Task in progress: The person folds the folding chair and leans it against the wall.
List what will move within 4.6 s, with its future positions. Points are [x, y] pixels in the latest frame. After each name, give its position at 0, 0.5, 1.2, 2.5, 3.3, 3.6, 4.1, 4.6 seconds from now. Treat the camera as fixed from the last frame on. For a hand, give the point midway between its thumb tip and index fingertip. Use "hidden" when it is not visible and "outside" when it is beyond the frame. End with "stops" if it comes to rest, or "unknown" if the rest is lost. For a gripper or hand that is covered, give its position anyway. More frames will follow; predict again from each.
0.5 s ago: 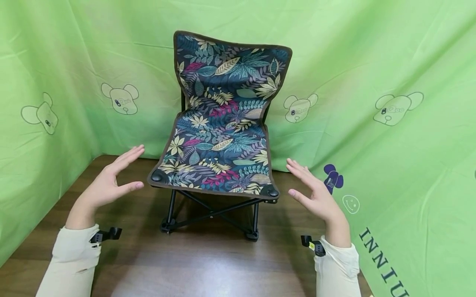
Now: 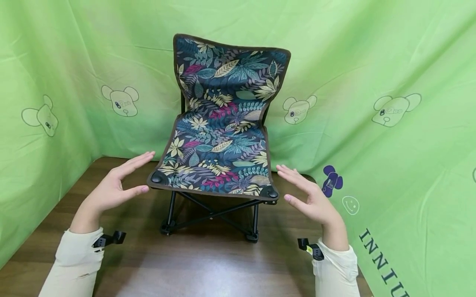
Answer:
left hand: [163, 173] [166, 182] [168, 183] [177, 180] [180, 175] [181, 173] [182, 171] [186, 172]
right hand: [295, 185] [287, 195] [285, 197] [284, 191] [284, 187] [282, 186] [281, 183] [278, 183]

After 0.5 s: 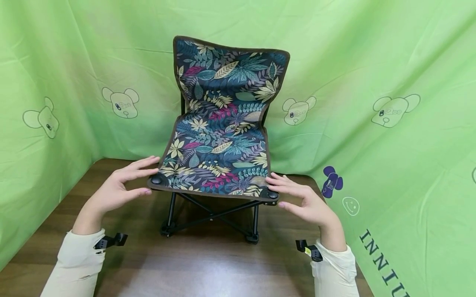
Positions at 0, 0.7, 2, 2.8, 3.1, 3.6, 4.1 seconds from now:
left hand: [166, 183] [168, 184] [177, 181] [180, 176] [181, 174] [182, 172] [186, 173]
right hand: [287, 196] [285, 197] [284, 191] [283, 187] [282, 186] [281, 184] [278, 184]

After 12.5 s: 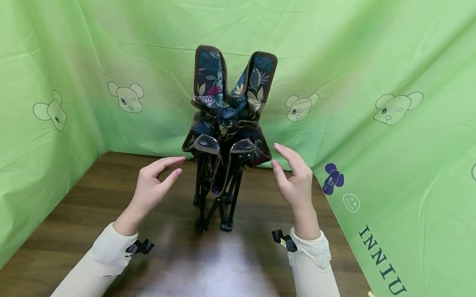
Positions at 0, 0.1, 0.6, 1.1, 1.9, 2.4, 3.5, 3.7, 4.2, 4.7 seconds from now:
left hand: [195, 165] [195, 168] [204, 181] [208, 190] [215, 195] [215, 199] [216, 197] stops
right hand: [287, 153] [288, 155] [283, 163] [272, 175] [257, 186] [252, 190] [248, 193] stops

